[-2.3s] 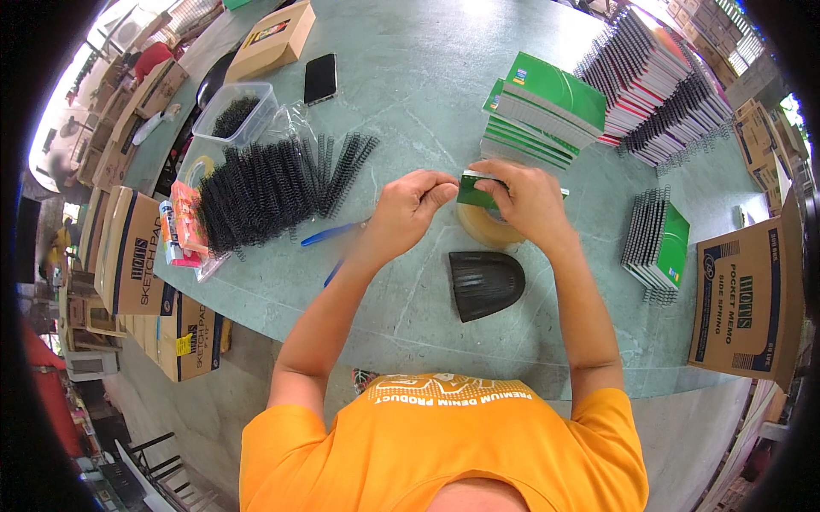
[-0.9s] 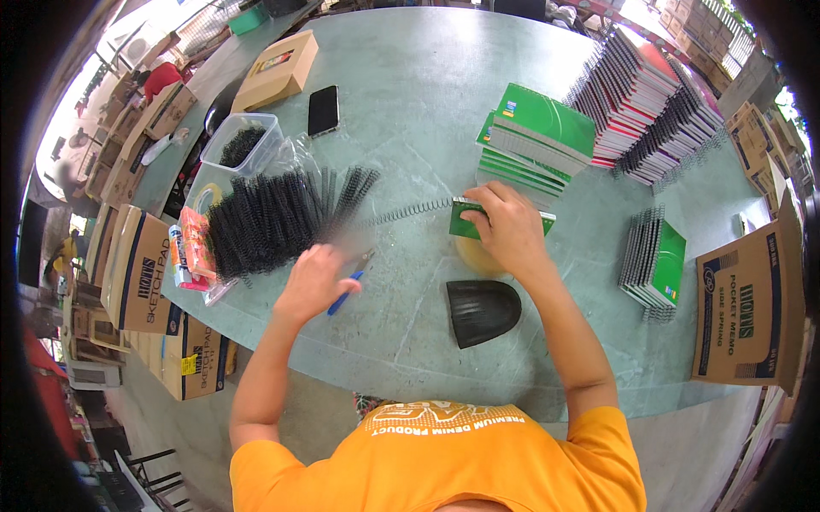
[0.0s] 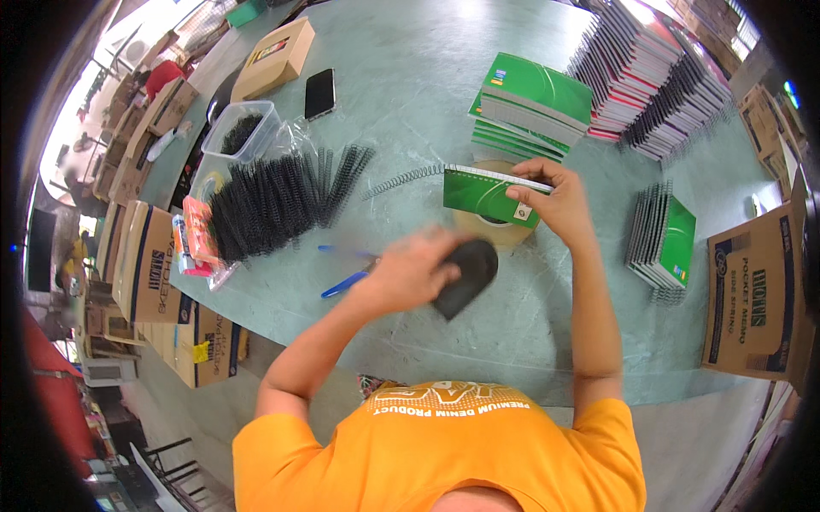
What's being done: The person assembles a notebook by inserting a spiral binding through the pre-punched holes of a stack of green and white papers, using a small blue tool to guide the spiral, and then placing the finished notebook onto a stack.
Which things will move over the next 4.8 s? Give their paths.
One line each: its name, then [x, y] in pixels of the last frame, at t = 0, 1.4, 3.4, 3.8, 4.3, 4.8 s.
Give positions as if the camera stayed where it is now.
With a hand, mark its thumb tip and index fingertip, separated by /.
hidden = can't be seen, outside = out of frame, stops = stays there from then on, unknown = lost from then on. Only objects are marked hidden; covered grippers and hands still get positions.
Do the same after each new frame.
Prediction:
green pocket notebook: [493, 196] [493, 194] [490, 182] [491, 174] [501, 186] [508, 189]
black spiral coil: [407, 178] [445, 179] [446, 164] [411, 149] [410, 170] [451, 172]
blue-handled cutting pliers: [352, 270] [352, 270] [447, 171] [387, 209] [347, 212] [347, 212]
black rounded rubber pad: [464, 275] [434, 281] [434, 281] [434, 281] [446, 289] [446, 155]
left hand: [450, 272]/[456, 233] [439, 185]/[441, 168] [425, 188]/[416, 171] [391, 234]/[367, 216] [449, 273]/[452, 245] [444, 154]/[451, 135]
right hand: [506, 192]/[510, 176] [474, 193]/[468, 177] [467, 176]/[469, 167] [490, 171]/[493, 159] [516, 186]/[518, 169] [512, 200]/[511, 182]

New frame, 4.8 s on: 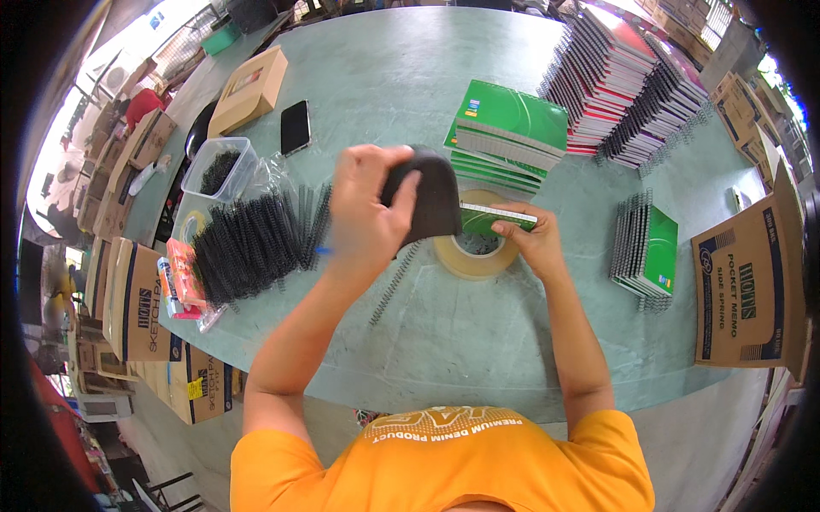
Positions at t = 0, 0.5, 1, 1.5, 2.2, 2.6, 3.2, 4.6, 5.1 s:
green pocket notebook: [487, 219] [493, 222] [505, 228] [508, 234] [512, 229] [530, 241] [511, 238] [503, 235] [494, 235]
black spiral coil: [428, 208] [470, 206] [494, 213] [500, 220] [479, 217] [453, 226] [470, 220] [488, 218] [487, 215]
black rounded rubber pad: [423, 198] [432, 196] [448, 204] [462, 219] [481, 267] [488, 250] [471, 345] stops
left hand: [421, 193]/[426, 174] [434, 193]/[439, 173] [450, 203]/[454, 180] [456, 202]/[461, 180] [474, 228]/[483, 209] [481, 228]/[486, 206] [474, 231]/[480, 209] [527, 243]/[530, 224] [526, 245]/[531, 237]
right hand: [491, 229]/[489, 211] [498, 230]/[496, 216] [500, 231]/[496, 217] [498, 234]/[492, 217] [496, 236]/[493, 216] [496, 243]/[486, 224] [495, 233]/[488, 214] [519, 245]/[521, 236] [522, 245]/[523, 238]

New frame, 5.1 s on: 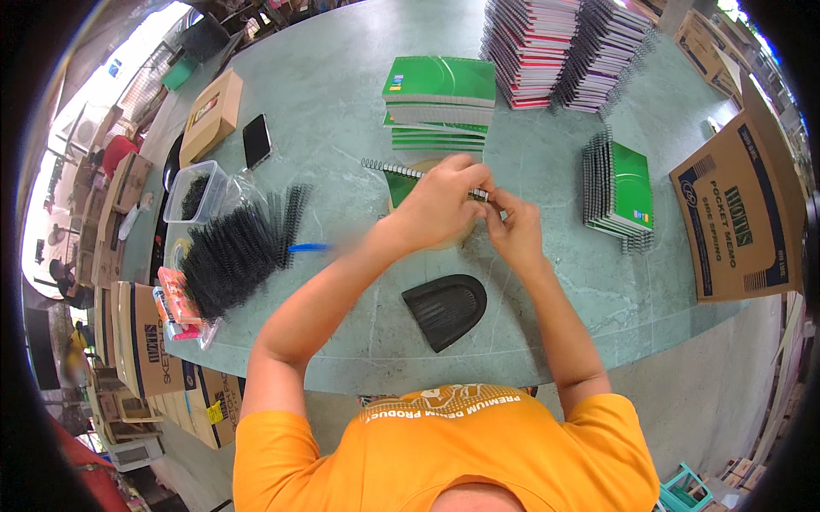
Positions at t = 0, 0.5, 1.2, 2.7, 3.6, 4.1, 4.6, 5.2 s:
green pocket notebook: [429, 192] [457, 189] [625, 184] [634, 181] stops
green pocket notebook: [441, 78] [441, 78] [441, 78] [440, 79] [444, 81] [418, 54] [450, 190] [426, 173]
black spiral coil: [424, 177] [454, 184] [602, 181] [612, 181] stops
black spiral coil: [369, 286] [369, 286] [369, 286] [369, 286] [369, 286] [369, 286] [376, 256] [380, 238]
left hand: [479, 200]/[482, 191] [439, 198]/[442, 180] [496, 265]/[502, 237] [419, 252]/[426, 249] [434, 280]/[440, 277] [439, 223]/[434, 203] [440, 207]/[436, 193] [384, 245]/[377, 232]
right hand: [482, 204]/[481, 196] [492, 200]/[494, 185] [640, 190]/[646, 179] [424, 104]/[418, 88] [436, 100]/[423, 77] [440, 67]/[434, 40] [463, 190]/[466, 168] [433, 178]/[431, 170]

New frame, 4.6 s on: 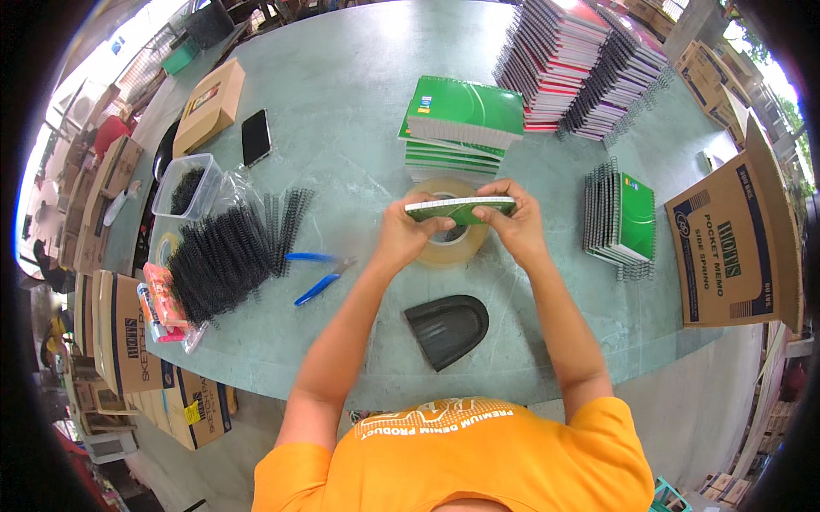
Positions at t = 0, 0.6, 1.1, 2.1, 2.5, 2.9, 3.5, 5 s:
green pocket notebook: [460, 210] [439, 193] [433, 213] [436, 217] [440, 219] [440, 219] [434, 214] [441, 216]
black spiral coil: [377, 265] [387, 253] [348, 281] [346, 223] [337, 221] [345, 217] [370, 211] [378, 193]
blue-handled cutting pliers: [323, 273] [323, 273] [323, 273] [323, 273] [333, 270] [347, 243] [368, 190] [375, 210]
left hand: [448, 226]/[445, 212] [384, 259]/[378, 245] [362, 248]/[376, 239] [384, 219]/[370, 199] [322, 298]/[330, 253] [346, 267]/[342, 242] [381, 219]/[378, 190] [346, 235]/[338, 219]
right hand: [474, 212]/[479, 190] [447, 198]/[446, 189] [421, 213]/[405, 195] [398, 214]/[393, 201] [397, 207]/[400, 198] [403, 212]/[406, 205] [406, 212]/[408, 208] [396, 208]/[403, 194]

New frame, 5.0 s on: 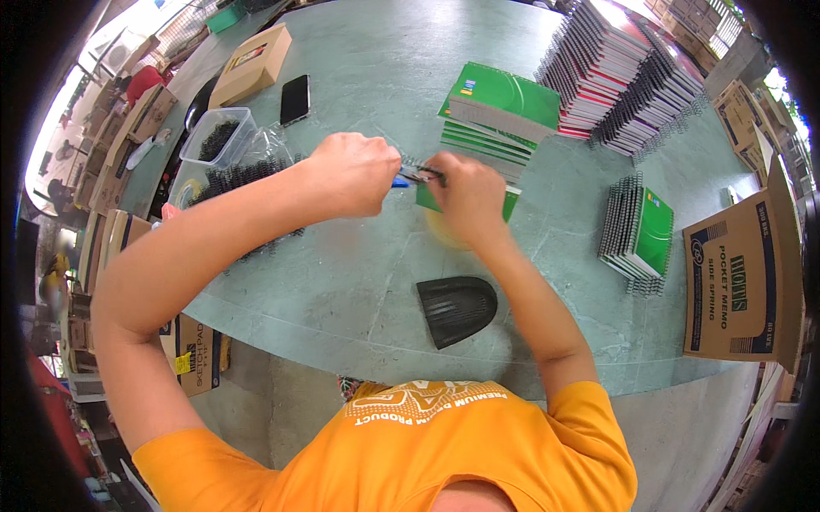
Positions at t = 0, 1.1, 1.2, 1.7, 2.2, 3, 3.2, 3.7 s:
green pocket notebook: [466, 196] [471, 197] [475, 202] [490, 207] [504, 215] [484, 208] stops
black spiral coil: [410, 161] [395, 173] [393, 182] [410, 180] [433, 188] [474, 203] stops
blue-handled cutting pliers: [405, 177] hidden hidden hidden [363, 254] stops
black rounded rubber pad: [456, 308] [433, 232] [438, 223] [455, 212] [461, 187] [464, 297] stops
left hand: [371, 200]/[366, 184] [416, 206]/[430, 181] [421, 211]/[436, 186] [435, 193]/[446, 164] [461, 196]/[472, 164] [459, 210]/[454, 188] [470, 213]/[460, 189] [500, 219]/[492, 205]
right hand: [424, 183]/[432, 171] [479, 209]/[475, 189] [478, 210]/[475, 191] [479, 219]/[475, 200] [484, 227]/[469, 206] [490, 215]/[482, 195] [497, 219]/[492, 204] [499, 226]/[502, 215]

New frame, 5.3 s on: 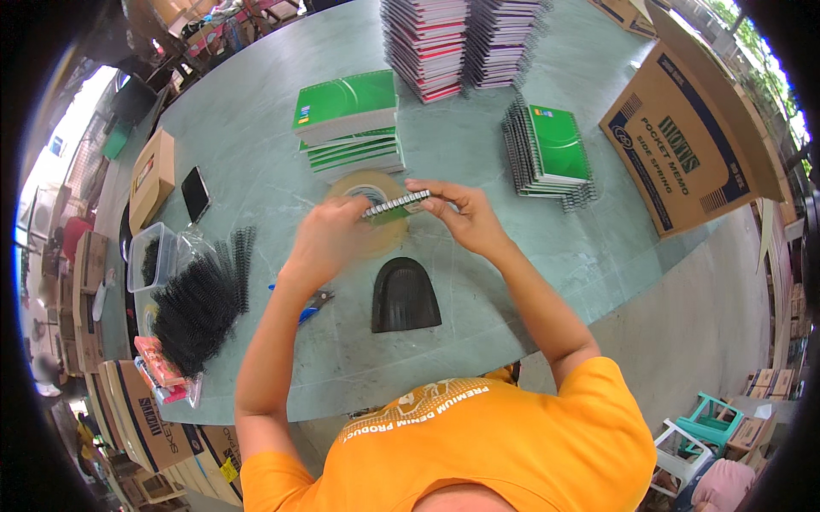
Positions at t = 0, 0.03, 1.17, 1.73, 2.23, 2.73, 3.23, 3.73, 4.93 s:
green pocket notebook: [388, 209] [395, 207] [556, 139] stops
green pocket notebook: [346, 99] [346, 99] [346, 99] [337, 100] [334, 103] [366, 205] [360, 213] [355, 211] [356, 193]
black spiral coil: [378, 209] [384, 206] [516, 139] stops
black spiral coil: hidden hidden hidden hidden hidden hidden hidden [228, 273] [299, 231]
left hand: [366, 228]/[367, 207] [370, 224]/[369, 201] [385, 268]/[380, 250] [391, 271]/[385, 254] [381, 255]/[377, 236] [361, 223]/[350, 207] [362, 231]/[352, 221] [248, 285]/[240, 293] [309, 221]/[303, 209]
right hand: [424, 206]/[410, 192] [435, 199]/[420, 184] [353, 122]/[340, 106] [334, 124]/[327, 112] [334, 96]/[318, 86] [381, 201]/[380, 173] [360, 205]/[361, 174] [343, 211]/[341, 205] [340, 199]/[326, 192]

